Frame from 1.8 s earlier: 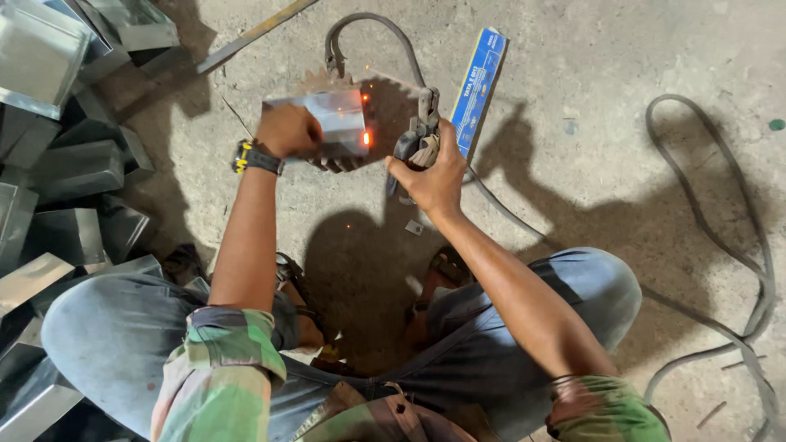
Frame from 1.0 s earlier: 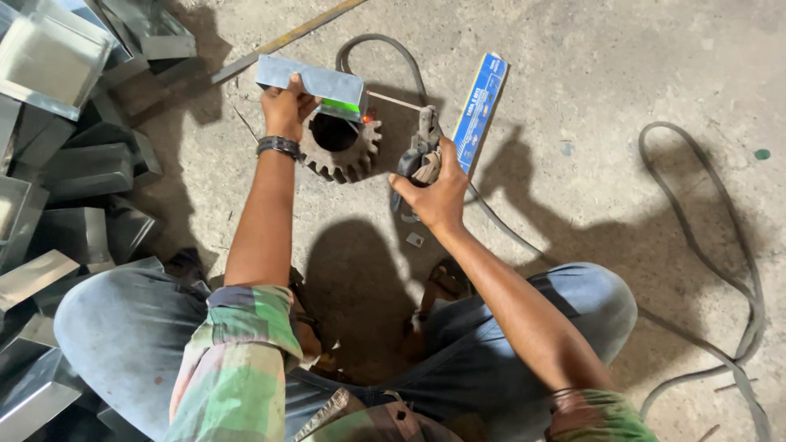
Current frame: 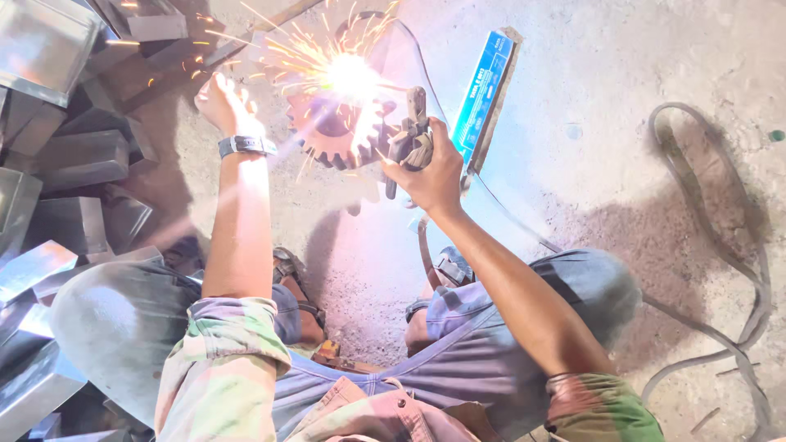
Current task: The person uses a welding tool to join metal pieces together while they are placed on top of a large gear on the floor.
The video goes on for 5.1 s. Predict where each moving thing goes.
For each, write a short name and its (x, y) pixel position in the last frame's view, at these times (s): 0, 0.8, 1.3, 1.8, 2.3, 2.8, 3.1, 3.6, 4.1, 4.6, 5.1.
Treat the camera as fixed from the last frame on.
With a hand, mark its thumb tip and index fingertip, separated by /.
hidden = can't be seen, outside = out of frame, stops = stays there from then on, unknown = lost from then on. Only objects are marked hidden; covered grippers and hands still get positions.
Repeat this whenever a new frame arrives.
welding electrode holder: (409, 141) (415, 150) (426, 140) (414, 148) (409, 151) (408, 151) (399, 157) (442, 137) (400, 159) stops
galvanized sheet metal tray: (307, 71) (306, 72) (305, 73) (303, 101) (310, 100) (310, 100) (310, 98) (307, 98) stops
left hand: (217, 68)/(218, 79) (261, 75)/(259, 82) (280, 53)/(274, 39) (320, 78)/(316, 80) (264, 19)/(259, 22) (245, 13)/(238, 18) (311, 96)/(300, 58) (312, 115)/(308, 80) (236, 26)/(216, 4) (210, 19)/outside (215, 17)/(198, 5)
right hand: (387, 162)/(420, 124) (399, 152)/(416, 125) (398, 154)/(432, 124) (388, 166)/(426, 131) (385, 170)/(420, 132) (385, 171)/(422, 130) (380, 189)/(395, 125) (422, 141)/(456, 127) (375, 176)/(407, 151) (370, 174)/(402, 149) (369, 173)/(400, 148)

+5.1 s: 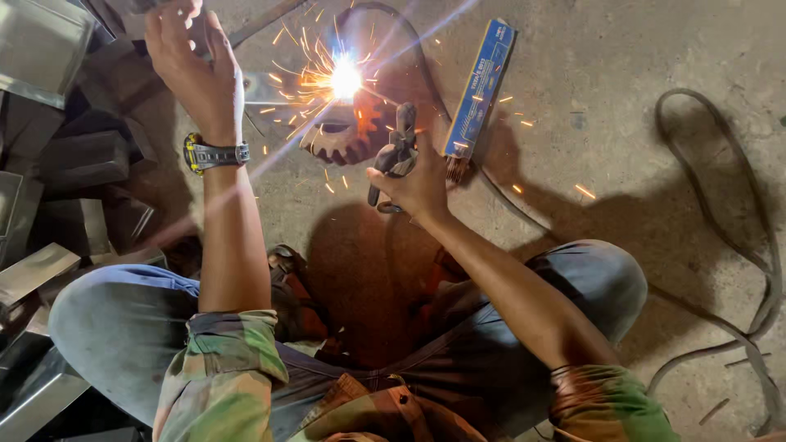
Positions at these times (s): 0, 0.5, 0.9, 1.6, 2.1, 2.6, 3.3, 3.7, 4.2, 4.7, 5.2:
welding electrode holder: (397, 152) (461, 122) (475, 116) (471, 120) (444, 125) (452, 134) (428, 124) (431, 136) (427, 151) (403, 151) (393, 144)
galvanized sheet metal tray: (295, 95) (304, 114) (319, 134) hidden hidden hidden hidden hidden hidden hidden hidden
galvanized sheet metal tray: (81, 160) (81, 160) (81, 160) (81, 160) (81, 160) (81, 160) (115, 172) (230, 161) (272, 61) (309, 74) (300, 64)
small galvanized sheet metal tray: hidden hidden hidden hidden hidden hidden (172, 156) (219, 166) (225, 154) stops
left hand: (211, 14)/(193, 2) (304, 130)/(296, 93) (309, 143)/(307, 122) (267, 102)/(243, 76) (200, 217)/(178, 224) (163, 198)/(141, 188) (192, 166)/(186, 169) (263, 155)/(249, 133) (333, 83)/(322, 91) (332, 117)/(326, 102) (209, 103)/(200, 94)
right hand: (370, 170)/(401, 145) (427, 120)/(465, 120) (446, 109)/(483, 112) (448, 110)/(481, 112) (436, 109)/(469, 91) (444, 121)/(471, 97) (420, 111)/(444, 93) (412, 124)/(443, 110) (404, 144)/(436, 135) (377, 160)/(411, 140) (367, 158)/(402, 137)

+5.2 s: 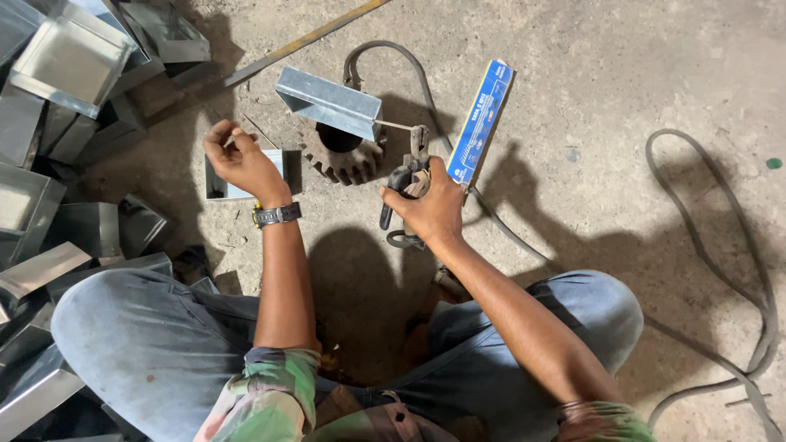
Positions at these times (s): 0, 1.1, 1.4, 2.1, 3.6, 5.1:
welding electrode holder: (409, 178) (409, 177) (409, 176) (426, 176) (414, 177) (417, 175)
galvanized sheet metal tray: (328, 103) (328, 103) (328, 103) (330, 95) (328, 122) (337, 122)
left hand: (236, 130)/(229, 123) (223, 133)/(217, 128) (224, 129)/(220, 128) (312, 77)/(313, 76) (288, 53)/(290, 47) (331, 136)/(327, 112)

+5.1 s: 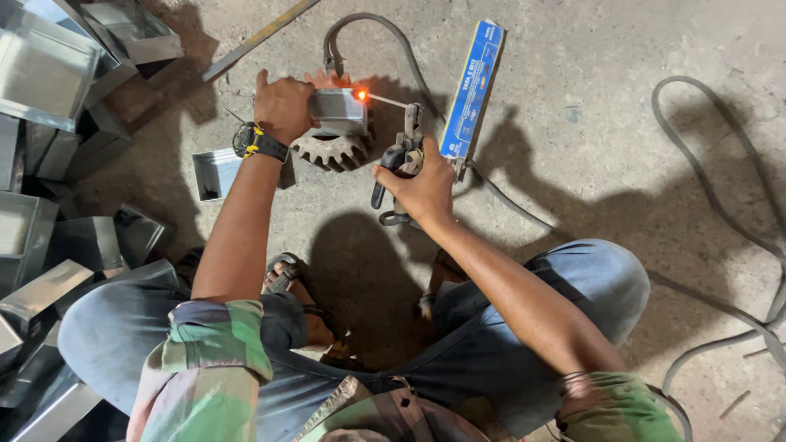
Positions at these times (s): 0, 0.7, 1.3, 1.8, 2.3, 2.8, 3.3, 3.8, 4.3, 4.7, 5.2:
welding electrode holder: (403, 155) (403, 149) (399, 151) (398, 153) (399, 154) (399, 153) (407, 148) (419, 143) (408, 149) (412, 145) (393, 153)
galvanized sheet metal tray: (319, 110) (319, 98) (319, 102) (320, 106) (319, 107) (318, 107) (320, 103) (317, 118) (318, 130) (309, 105) (298, 99)
left hand: (315, 126)/(307, 101) (314, 109)/(310, 86) (318, 119)/(309, 88) (319, 120)/(312, 91) (317, 123)/(309, 97) (315, 120)/(311, 95) (321, 119)/(312, 91) (312, 129)/(306, 115) (331, 117)/(334, 119) (301, 94)/(305, 95) (253, 106)/(254, 111)
right hand: (377, 168)/(405, 150) (376, 162)/(406, 142) (374, 164)/(404, 146) (373, 166)/(401, 144) (373, 166)/(402, 145) (374, 168)/(403, 150) (384, 164)/(407, 145) (388, 153)/(421, 143) (383, 156)/(431, 133) (389, 153)/(432, 129) (374, 167)/(415, 130)

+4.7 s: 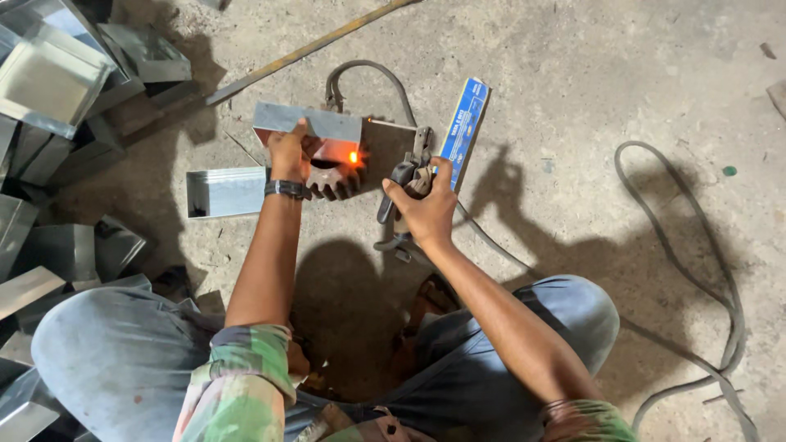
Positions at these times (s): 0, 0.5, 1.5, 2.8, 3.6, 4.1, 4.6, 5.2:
welding electrode holder: (409, 179) (391, 186) (384, 185) (386, 198) (382, 199) (378, 199) (413, 170) (429, 169)
galvanized sheet metal tray: (308, 135) (299, 129) (290, 131) (294, 147) (297, 153) (297, 153) (301, 156) (298, 66)
left hand: (301, 124)/(304, 124) (254, 132)/(253, 136) (217, 142)/(204, 140) (316, 131)/(317, 128) (260, 79)/(255, 80) (246, 74)/(243, 75) (301, 145)/(286, 109) (292, 104)/(290, 78)
right hand: (388, 186)/(428, 167) (372, 198)/(412, 166) (361, 197)/(393, 167) (361, 209)/(404, 184) (356, 212)/(394, 186) (353, 213)/(391, 185) (385, 172)/(433, 151) (404, 161)/(446, 151)

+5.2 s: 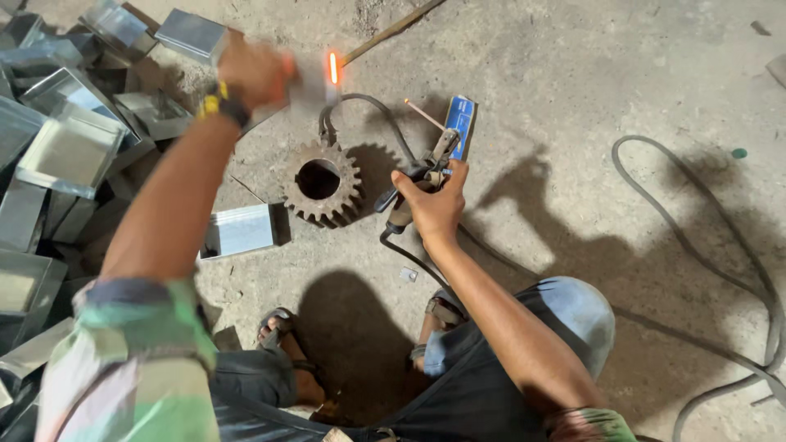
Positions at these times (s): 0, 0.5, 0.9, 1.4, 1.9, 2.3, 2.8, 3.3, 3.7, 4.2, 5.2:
welding electrode holder: (424, 177) (424, 175) (417, 174) (407, 177) (396, 184) (390, 182) (390, 180) (386, 179) (389, 180) (403, 177) (390, 187)
small galvanized sheet metal tray: (235, 232) (235, 232) (230, 218) (259, 123) (308, 129) (299, 124) (299, 124) (299, 124) (299, 124) (304, 130) (313, 151)
left hand: (287, 121)/(283, 95) (269, 165)/(259, 151) (261, 234)/(258, 230) (219, 115)/(224, 119) (257, 136)/(265, 140) (215, 153)/(206, 157) (199, 155)/(188, 158) (200, 167)/(195, 171) (249, 152)/(245, 156) (283, 120)/(276, 113) (281, 113)/(278, 109)
right hand: (398, 170)/(439, 158) (399, 170)/(440, 157) (394, 173)/(433, 156) (383, 185)/(421, 157) (376, 195)/(412, 163) (370, 195)/(408, 160) (370, 193)/(399, 166) (366, 195)/(388, 169) (370, 186)/(392, 159) (378, 183)/(420, 162) (367, 197)/(408, 170)

